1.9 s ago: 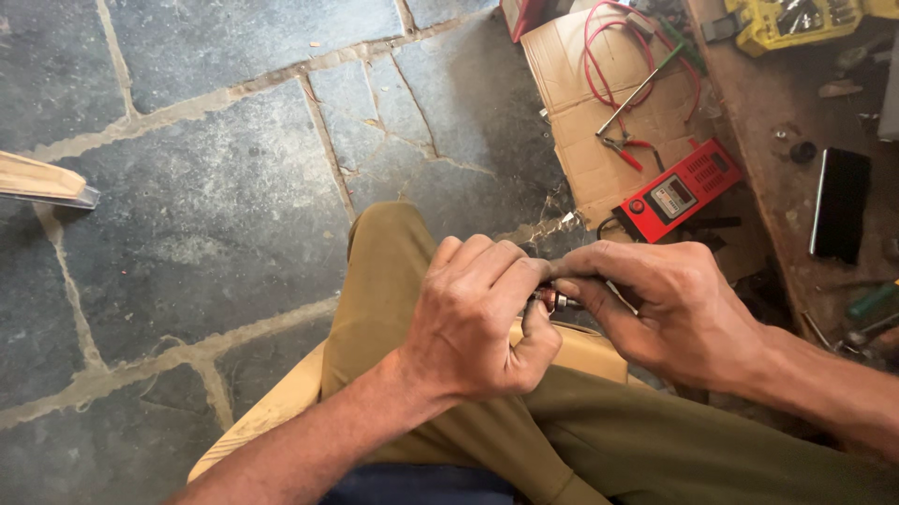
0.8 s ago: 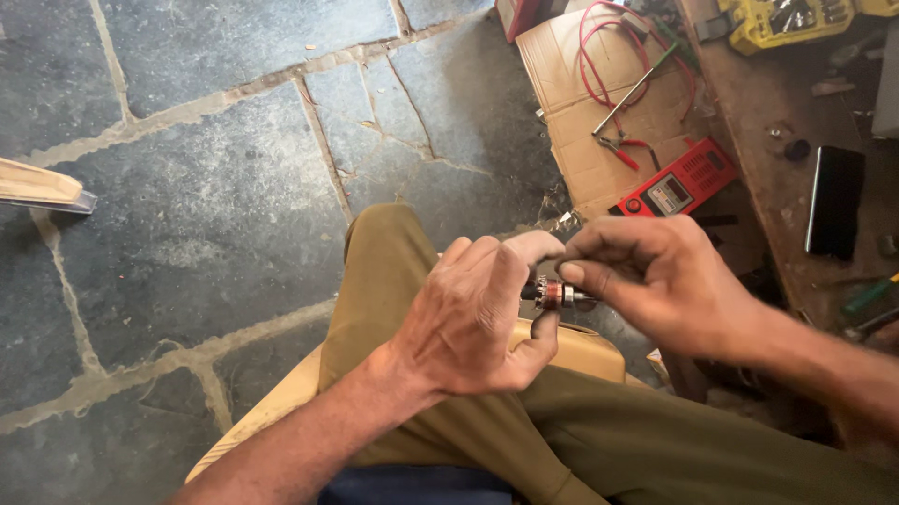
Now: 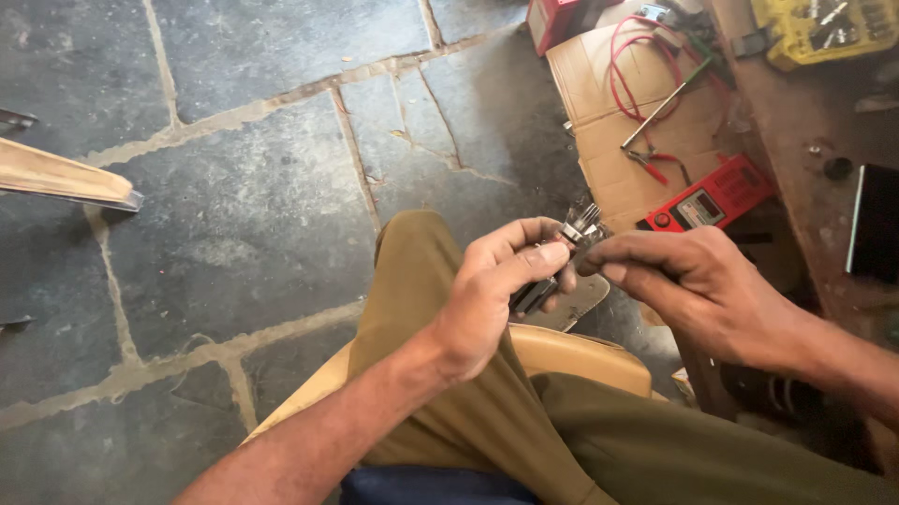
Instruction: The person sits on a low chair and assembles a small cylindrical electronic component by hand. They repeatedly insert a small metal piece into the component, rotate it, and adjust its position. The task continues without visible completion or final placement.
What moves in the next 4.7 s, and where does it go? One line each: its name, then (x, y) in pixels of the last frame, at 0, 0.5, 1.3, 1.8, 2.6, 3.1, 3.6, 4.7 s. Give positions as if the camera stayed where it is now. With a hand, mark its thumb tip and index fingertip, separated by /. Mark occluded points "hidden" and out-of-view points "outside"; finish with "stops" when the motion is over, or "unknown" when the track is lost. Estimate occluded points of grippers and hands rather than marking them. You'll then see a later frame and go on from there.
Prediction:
small cylindrical motor armature: (549, 269) (541, 275) (533, 280) (534, 283) (533, 285) (530, 284) (530, 291) (546, 297)
left hand: (554, 243)/(571, 240) (546, 245)/(567, 252) (531, 255)/(553, 264) (529, 261)/(553, 263) (532, 262)/(551, 268) (530, 260)/(549, 271) (537, 261)/(554, 279) (566, 310)/(569, 293)
right hand: (610, 271)/(584, 264) (602, 288)/(592, 261) (603, 306)/(579, 275) (599, 306)/(581, 275) (595, 309)/(574, 275) (593, 307)/(571, 275) (596, 315)/(576, 283) (587, 281)/(582, 271)

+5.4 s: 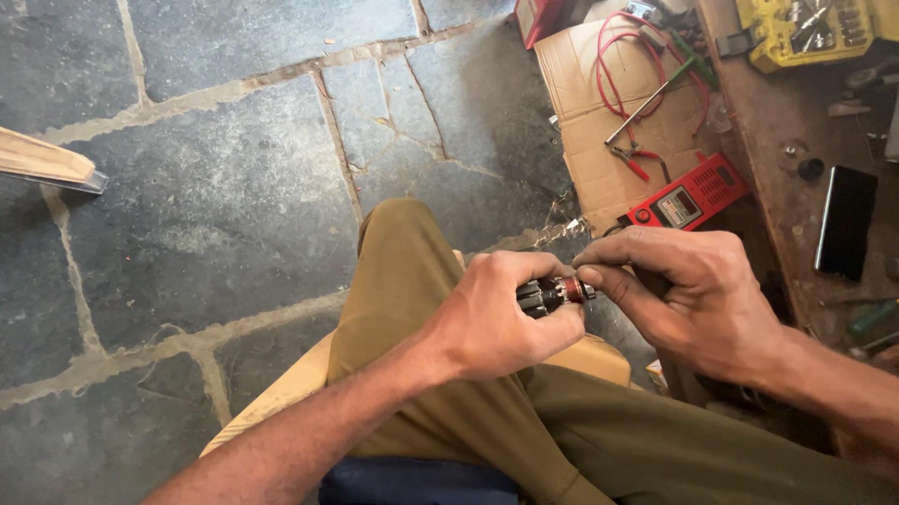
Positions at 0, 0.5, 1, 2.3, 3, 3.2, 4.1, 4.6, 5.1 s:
small cylindrical motor armature: (548, 293) (547, 296) (552, 297) (552, 294) (566, 293) (573, 296) (554, 264) (550, 261) (545, 282)
left hand: (572, 311)/(569, 295) (571, 311)/(551, 283) (565, 313)/(545, 282) (552, 310)/(536, 289) (567, 302)/(571, 265) (574, 306)/(589, 267) (557, 249)/(567, 243) (550, 244)/(568, 243) (552, 255)/(572, 271)
right hand: (592, 277)/(589, 261) (581, 286)/(578, 267) (584, 290)/(582, 268) (580, 291)/(575, 271) (592, 275)/(583, 268) (600, 272)/(588, 267) (602, 260)/(593, 248) (598, 276)/(595, 254) (623, 301)/(592, 263)

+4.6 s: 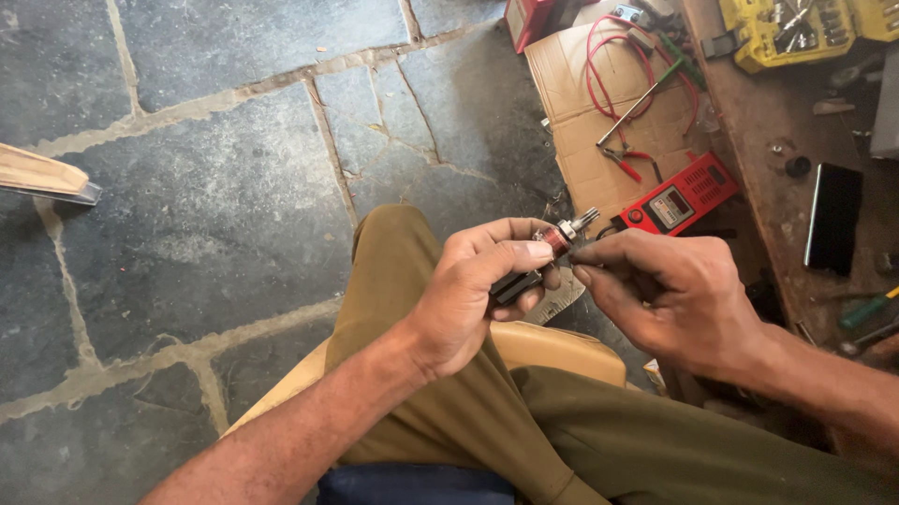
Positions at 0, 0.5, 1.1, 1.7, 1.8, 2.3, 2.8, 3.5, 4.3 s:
small cylindrical motor armature: (538, 262) (533, 283) (545, 302) (548, 290) (550, 289) (550, 287) (553, 287) (548, 294) (556, 304)
left hand: (537, 246)/(556, 244) (539, 257)/(560, 272) (555, 276)/(561, 302) (563, 304)/(553, 276) (562, 305)/(549, 278) (558, 297)/(536, 285) (556, 302)/(540, 290) (555, 305)/(531, 294) (557, 313)/(541, 294)
right hand: (586, 277)/(582, 255) (611, 301)/(579, 264) (591, 291)/(579, 273) (572, 283)/(579, 274) (572, 281)/(579, 277) (580, 283)/(578, 270) (579, 287)/(575, 271) (571, 295)/(564, 272) (577, 291)/(570, 282)

